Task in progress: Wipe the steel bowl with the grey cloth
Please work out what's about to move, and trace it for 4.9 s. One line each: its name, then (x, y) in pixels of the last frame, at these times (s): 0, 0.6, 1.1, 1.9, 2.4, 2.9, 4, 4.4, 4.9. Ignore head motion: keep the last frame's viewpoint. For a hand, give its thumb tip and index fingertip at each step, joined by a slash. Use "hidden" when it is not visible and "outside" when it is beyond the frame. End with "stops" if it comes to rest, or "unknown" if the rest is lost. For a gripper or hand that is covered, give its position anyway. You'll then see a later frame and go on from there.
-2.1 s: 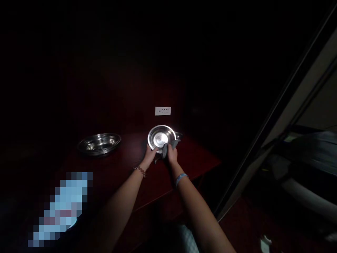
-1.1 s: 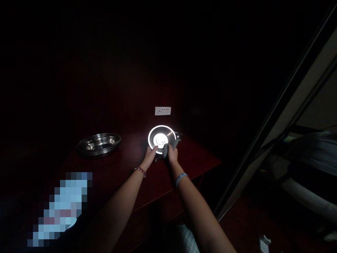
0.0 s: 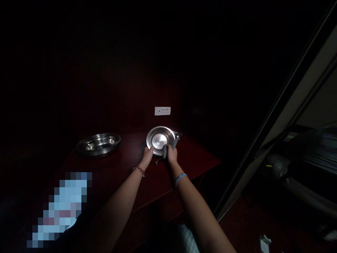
left hand: (155, 146)/(155, 145) (148, 136)/(156, 139) unknown

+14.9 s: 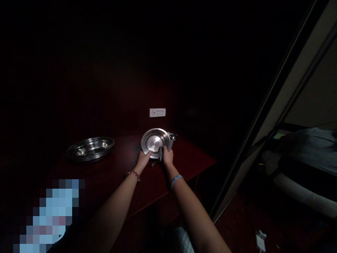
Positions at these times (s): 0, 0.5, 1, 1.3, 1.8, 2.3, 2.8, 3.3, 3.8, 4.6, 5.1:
left hand: (152, 149)/(152, 147) (153, 149)/(153, 147) (155, 150)/(156, 149) (156, 150)/(156, 149) (155, 150)/(156, 150) (154, 151)/(155, 149) (151, 150)/(149, 150) (148, 148)/(146, 148) (155, 150)/(152, 145) (153, 149)/(146, 142) (149, 149)/(147, 144)

